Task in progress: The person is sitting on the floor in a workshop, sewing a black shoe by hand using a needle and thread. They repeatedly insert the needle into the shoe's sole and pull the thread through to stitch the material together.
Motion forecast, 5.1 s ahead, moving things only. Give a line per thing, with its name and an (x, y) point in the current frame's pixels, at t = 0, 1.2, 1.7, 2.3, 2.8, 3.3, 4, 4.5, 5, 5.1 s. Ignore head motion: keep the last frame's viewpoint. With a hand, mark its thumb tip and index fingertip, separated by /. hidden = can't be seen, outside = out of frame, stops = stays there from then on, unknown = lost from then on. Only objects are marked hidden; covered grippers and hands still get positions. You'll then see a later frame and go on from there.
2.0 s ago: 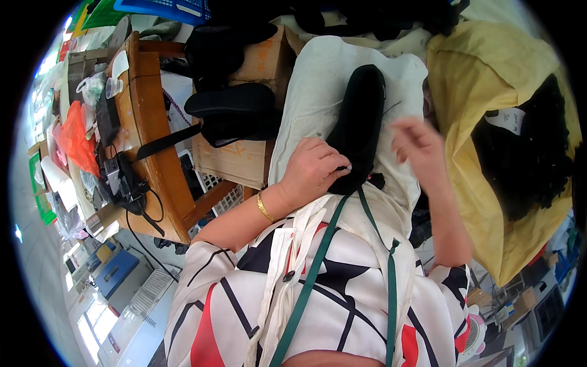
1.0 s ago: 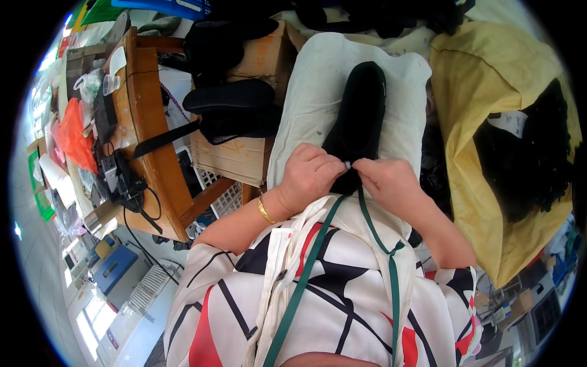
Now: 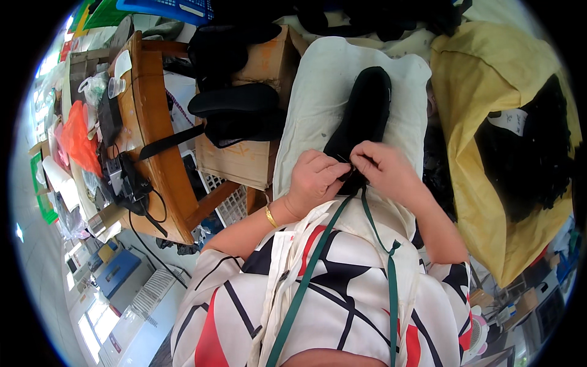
black cloth shoe: (361, 126) (357, 127) (357, 127) (337, 136) (343, 129) (339, 125) (342, 127) stops
sewing needle with black thread: (352, 166) hidden (538, 88) (513, 115) (370, 87) (350, 84) (347, 88) (362, 102) (355, 106) (354, 107)
left hand: (336, 178)/(347, 169) (341, 166)/(336, 161) (335, 174)/(318, 165) (321, 72)/(325, 62) (334, 104)/(325, 98) (331, 113)/(326, 105) (335, 116)/(329, 115) (328, 101)/(326, 92) (336, 118)/(329, 96) (336, 117)/(329, 95)

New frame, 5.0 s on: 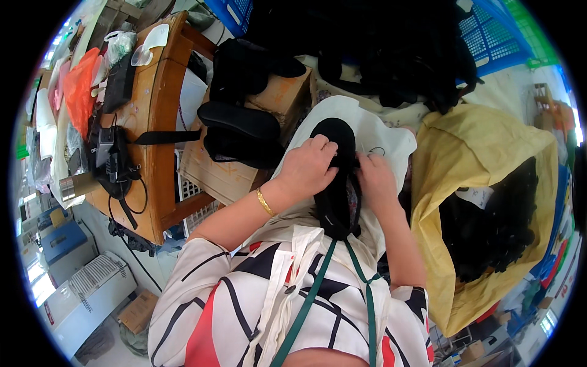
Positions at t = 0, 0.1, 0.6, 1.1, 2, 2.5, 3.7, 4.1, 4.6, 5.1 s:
sewing needle with black thread: (354, 165) (352, 165) (347, 168) (369, 191) (331, 157) (330, 158) (327, 154) hidden hidden hidden
left hand: (333, 170)/(334, 150) (333, 169)/(334, 149) (333, 160)/(333, 148) (336, 160)/(333, 147) (326, 148)/(319, 146) (326, 146)/(318, 150) (325, 143)/(322, 147) (325, 146)/(323, 149) (326, 146)/(315, 153) (328, 149)/(319, 147)
right hand: (363, 169)/(363, 159) (359, 165)/(358, 156) (370, 158)/(365, 170) (381, 197)/(377, 200) (336, 170)/(336, 166) (333, 168)/(335, 163) (330, 161)/(336, 157) (335, 154)/(338, 148) (357, 121)/(351, 127) (448, 163)/(447, 159)

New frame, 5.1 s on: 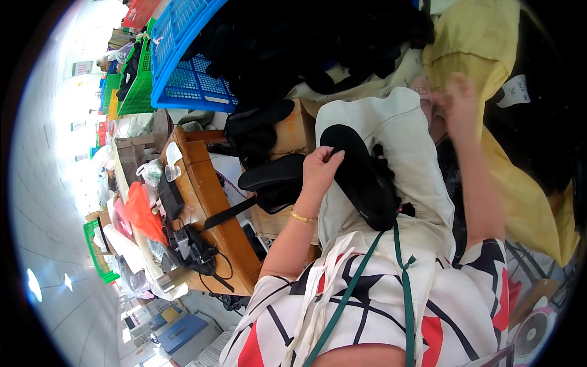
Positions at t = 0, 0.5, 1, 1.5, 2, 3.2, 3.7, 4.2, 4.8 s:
black cloth shoe: (360, 178) (361, 178) (341, 185) (364, 175) (364, 182) (352, 225) (355, 221) (348, 224) (356, 213)
sewing needle with black thread: hidden (358, 121) (346, 148) hidden hidden (389, 210) (410, 211) (359, 198) hidden
left hand: (342, 154)/(336, 156) (346, 164)/(339, 148) (343, 146)/(340, 139) (365, 163)/(365, 147) (370, 168)/(371, 156) (369, 201)/(364, 200) (362, 195)/(363, 200) (355, 194)/(354, 197) (351, 189)/(352, 194)
right hand: (450, 87)/(447, 84) (361, 119)/(362, 120) (350, 134)/(350, 152) (377, 124)/(378, 135) (371, 133)/(374, 146) (382, 222)/(380, 220) (417, 210)/(415, 205) (368, 197)/(367, 196) (473, 174)/(475, 184)

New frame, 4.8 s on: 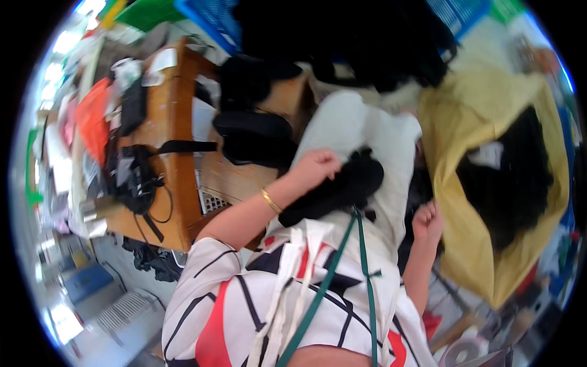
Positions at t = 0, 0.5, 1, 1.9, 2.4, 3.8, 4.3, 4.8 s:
sewing needle with black thread: hidden hidden hidden hidden (349, 179) (509, 193) hidden hidden
left hand: (337, 166)/(335, 171) (357, 173)/(348, 167) (361, 167)/(350, 161) (346, 185)/(340, 183) (348, 180)/(346, 182) (355, 177)/(354, 174) (353, 167)/(347, 168) (356, 164)/(352, 167)
right hand: (435, 198)/(435, 207) (413, 172)/(411, 181) (409, 171)/(408, 180) (368, 189)/(369, 189) (356, 179)/(356, 178) (535, 195)/(532, 192) (374, 186)/(378, 185) (348, 220)/(354, 215)

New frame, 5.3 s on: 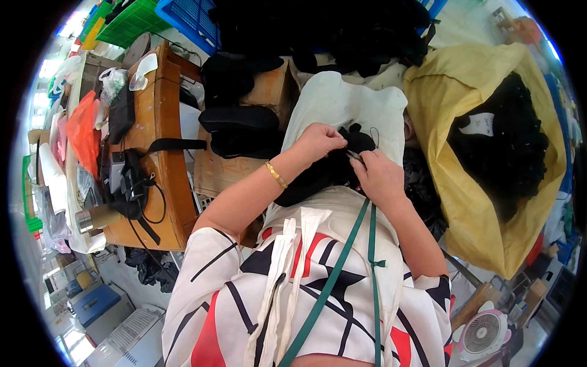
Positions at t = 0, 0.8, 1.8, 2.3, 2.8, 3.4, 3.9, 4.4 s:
black cloth shoe: (325, 172) (325, 170) (328, 168) (316, 166) (313, 171) (315, 160) (547, 103) hidden
sewing needle with black thread: hidden hidden hidden (340, 146) (344, 152) hidden hidden (407, 168)
small metal thread snips: (354, 156) (341, 172) (348, 187) stops
left hand: (346, 142)/(342, 145) (345, 141)/(343, 144) (346, 163)/(341, 171) (326, 174)/(327, 168) (331, 176)/(329, 174) (318, 166)/(305, 169) (336, 149)/(337, 146) (351, 137)/(350, 135)
right hand: (354, 162)/(363, 162) (344, 176)/(351, 167) (465, 170)/(466, 164) (338, 157)/(346, 162) (340, 156)/(349, 167) (342, 158)/(351, 158) (544, 151)/(528, 134) (413, 158)/(406, 162)

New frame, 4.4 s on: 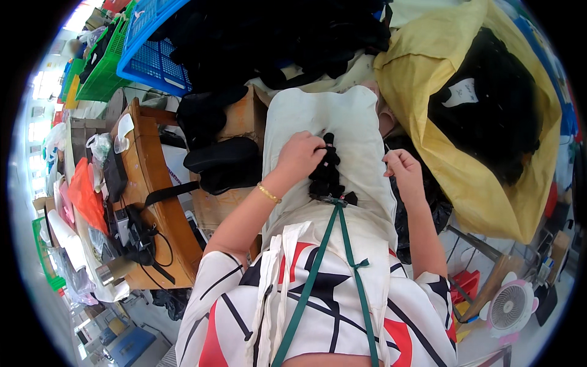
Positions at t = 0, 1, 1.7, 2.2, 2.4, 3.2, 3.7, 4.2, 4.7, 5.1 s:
sewing needle with black thread: (386, 166) (348, 167) (337, 166) (329, 166) (326, 166) (323, 183) (323, 184) (319, 181) (373, 162) (370, 149)
small black fabric bow with bead: hidden (344, 178) (338, 151) (316, 155) (321, 174) (324, 191) (326, 192) (320, 188) (318, 183) (316, 172)
left hand: (323, 150)/(322, 147) (337, 177)/(334, 173) (325, 163)/(327, 162) (305, 165)/(307, 154) (308, 177)/(310, 164) (311, 193)/(312, 179) (313, 197)/(314, 186) (315, 194)/(314, 187) (307, 188)/(307, 181) (312, 182)/(309, 177)
right hand: (390, 154)/(385, 160) (351, 172)/(355, 165) (343, 155)/(341, 160) (357, 147)/(356, 147) (340, 165)/(332, 161) (333, 184)/(327, 182) (330, 186)/(325, 184) (325, 180)/(324, 175) (389, 139)/(387, 147) (377, 158)/(378, 144)

